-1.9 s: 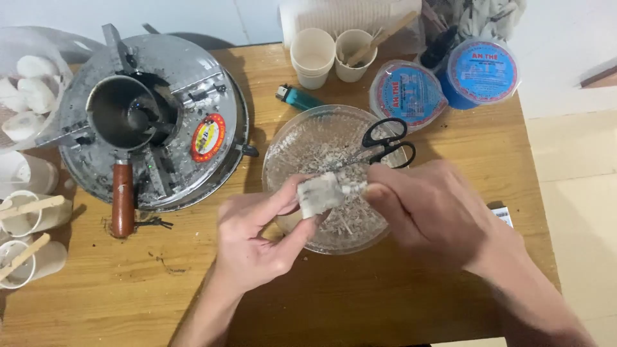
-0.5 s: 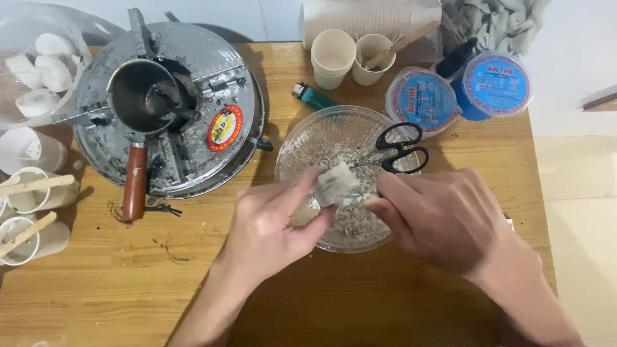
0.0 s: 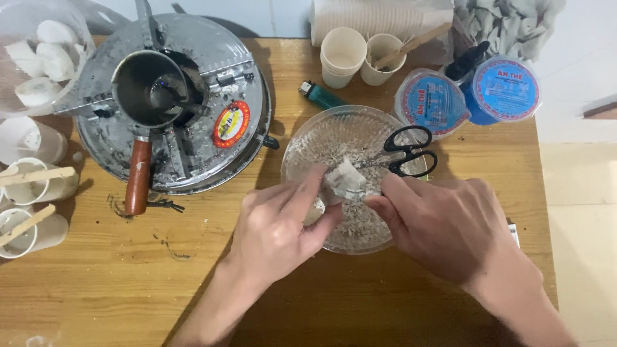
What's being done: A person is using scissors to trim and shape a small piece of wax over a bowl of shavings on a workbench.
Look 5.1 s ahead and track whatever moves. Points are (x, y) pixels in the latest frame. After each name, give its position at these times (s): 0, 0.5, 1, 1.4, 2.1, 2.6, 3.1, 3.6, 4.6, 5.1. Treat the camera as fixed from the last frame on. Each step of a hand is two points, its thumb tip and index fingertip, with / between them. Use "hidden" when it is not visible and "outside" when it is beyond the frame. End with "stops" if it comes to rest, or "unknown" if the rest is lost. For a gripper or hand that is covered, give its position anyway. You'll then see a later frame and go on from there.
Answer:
white wax piece: (344, 181) (340, 179) (343, 178) (344, 177) (349, 197) (344, 190) (343, 180) (341, 177) (338, 172) (313, 154)
metal utility knife: (366, 195) (362, 189) (356, 182) (358, 181) (378, 210) (371, 199) (364, 188) (360, 183) (371, 178) (385, 199)
left hand: (338, 204)/(321, 168) (333, 199)/(319, 171) (337, 198)/(323, 169) (339, 197)/(324, 171) (339, 211)/(335, 180) (337, 207)/(331, 176) (336, 198)/(321, 170) (334, 193)/(326, 173) (335, 194)/(322, 159) (317, 167)/(298, 146)
right hand: (373, 199)/(406, 206) (369, 192)/(398, 201) (362, 186)/(391, 203) (366, 184)/(394, 198) (387, 211)/(418, 216) (377, 200)/(403, 207) (374, 189)/(404, 203) (367, 185)/(397, 201) (385, 183)/(408, 195) (391, 197)/(421, 202)

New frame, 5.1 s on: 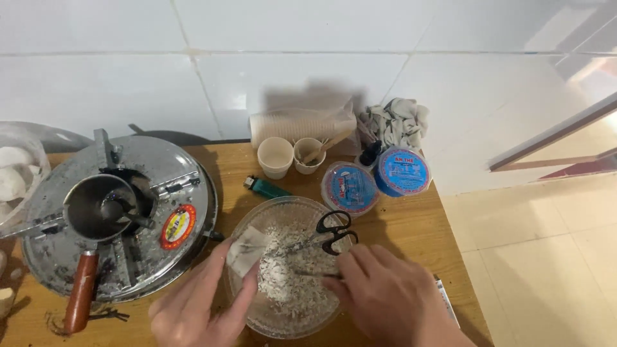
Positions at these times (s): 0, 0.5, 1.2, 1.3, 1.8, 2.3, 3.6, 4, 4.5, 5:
white wax piece: (247, 250) (250, 256) (248, 253) (247, 252) (249, 254) (242, 251) (220, 259) (226, 263) (247, 260) (254, 258)
metal utility knife: (323, 276) (333, 284) stops
nearly empty plastic tub with blue lid: (349, 189) (349, 189) (349, 189) (349, 189) (349, 189) (349, 190) (295, 211) (316, 214) (366, 181) (352, 188)
left hand: (252, 260)/(233, 245) (254, 267)/(228, 250) (249, 267)/(227, 247) (249, 267)/(228, 246) (253, 267)/(230, 248) (245, 268)/(220, 247) (228, 278)/(201, 252) (233, 278)/(211, 249) (250, 281)/(229, 254) (257, 282)/(229, 251)
right hand: (322, 276)/(348, 276) (346, 193)/(352, 162) (344, 188)/(347, 187) (342, 185)/(348, 184) (353, 229)/(346, 164) (347, 223)/(351, 158) (313, 237)/(254, 250) (329, 259)/(294, 178) (363, 225)/(378, 135) (352, 222)/(350, 166)

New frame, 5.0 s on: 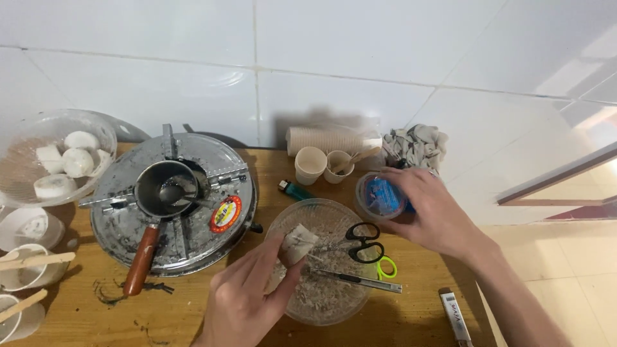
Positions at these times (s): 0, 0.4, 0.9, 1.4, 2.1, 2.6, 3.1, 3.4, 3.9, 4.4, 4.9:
metal utility knife: (359, 280) (359, 280) (359, 280) (359, 280) (359, 280) (359, 280) (359, 280) (359, 280) (343, 275) (372, 259) (355, 260)
left hand: (297, 267)/(279, 234) (299, 262)/(281, 238) (298, 261)/(282, 236) (300, 262)/(282, 235) (299, 264)/(282, 236) (291, 262)/(277, 239) (288, 258)/(277, 233) (287, 258)/(274, 231) (298, 263)/(293, 244) (294, 264)/(280, 233) (301, 263)/(288, 236)
right hand: (378, 228)/(380, 177) (379, 204)/(372, 191) (374, 202)/(377, 194) (372, 197)/(380, 195) (329, 254)/(350, 250) (332, 252)/(354, 259) (340, 262)/(335, 247) (353, 258)/(353, 242) (338, 282)/(352, 273) (384, 275)/(395, 270) (369, 272)/(364, 258)

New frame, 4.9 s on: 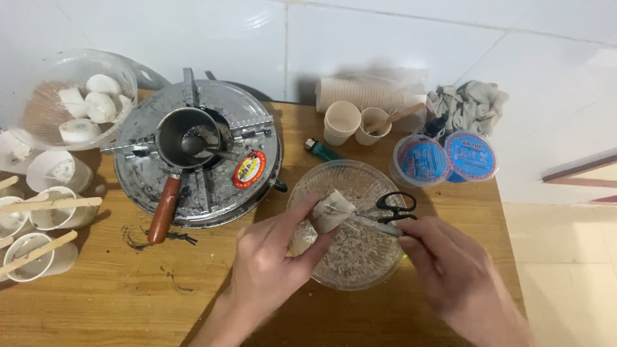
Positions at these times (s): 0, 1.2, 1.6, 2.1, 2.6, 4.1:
metal utility knife: (388, 228) (371, 246) (357, 243) (384, 239) (377, 214) (350, 232)
left hand: (329, 227)/(318, 197) (333, 240)/(311, 218) (326, 233)/(305, 209) (332, 230)/(308, 211) (335, 230)/(322, 199) (333, 232)/(318, 200)
right hand: (403, 243)/(399, 227) (387, 265)/(381, 281) (369, 263)/(378, 279) (396, 251)/(378, 248) (376, 228)/(377, 226) (359, 237)/(357, 194)

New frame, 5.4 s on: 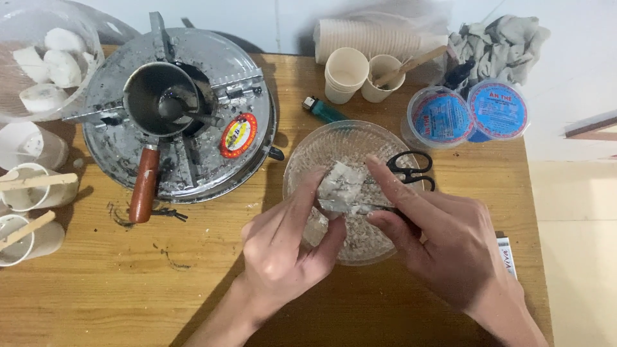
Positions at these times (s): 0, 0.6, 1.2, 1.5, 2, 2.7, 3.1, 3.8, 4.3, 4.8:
white wax piece: (341, 188) (342, 190) (345, 186) (346, 190) (341, 188) (356, 191) (357, 206) (345, 198) (357, 201) (357, 199)
metal utility knife: (364, 209) (361, 198) (368, 202) (368, 205) (353, 195) (390, 198) (397, 222) (379, 208) (375, 194) (388, 213)
left hand: (333, 209)/(319, 173) (334, 207)/(316, 181) (335, 203)/(323, 177) (336, 211)/(321, 181) (336, 209)/(317, 181) (341, 206)/(333, 176) (339, 220)/(343, 184) (333, 208)/(328, 177) (341, 213)/(341, 193) (339, 210)/(335, 182)
right hand: (376, 216)/(374, 165) (373, 206)/(364, 167) (378, 209)/(368, 165) (374, 214)/(364, 170) (364, 202)/(356, 168) (399, 204)/(378, 165) (407, 227)/(380, 183) (382, 216)/(369, 178) (383, 202)/(369, 169) (396, 220)/(375, 173)

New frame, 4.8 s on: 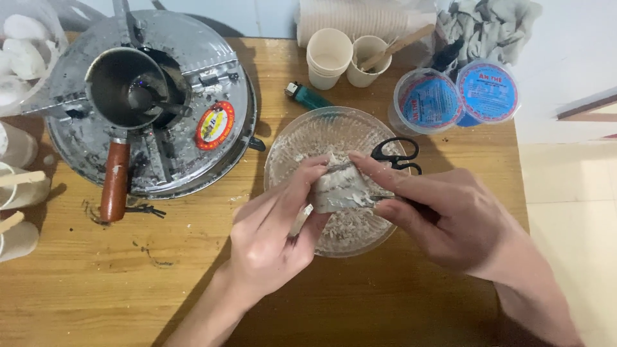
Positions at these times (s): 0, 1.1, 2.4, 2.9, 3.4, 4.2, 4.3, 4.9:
white wax piece: (340, 188) (335, 185) (324, 172) (335, 180) (337, 194) (335, 187) (334, 187) (336, 194)
metal utility knife: (374, 201) (376, 202) (340, 176) (379, 174) (381, 208) (364, 182) (373, 185) (379, 201)
left hand: (322, 200)/(317, 170) (318, 195)/(312, 169) (326, 192)/(298, 163) (331, 194)/(315, 166) (328, 213)/(329, 174) (320, 197)/(314, 170) (326, 200)/(310, 166) (332, 213)/(314, 183)
right hand: (382, 209)/(360, 160) (386, 205)/(364, 155) (349, 180)/(346, 146) (395, 176)/(368, 150) (383, 216)/(359, 170) (370, 190)/(348, 156) (379, 192)/(354, 159) (374, 209)/(349, 170)

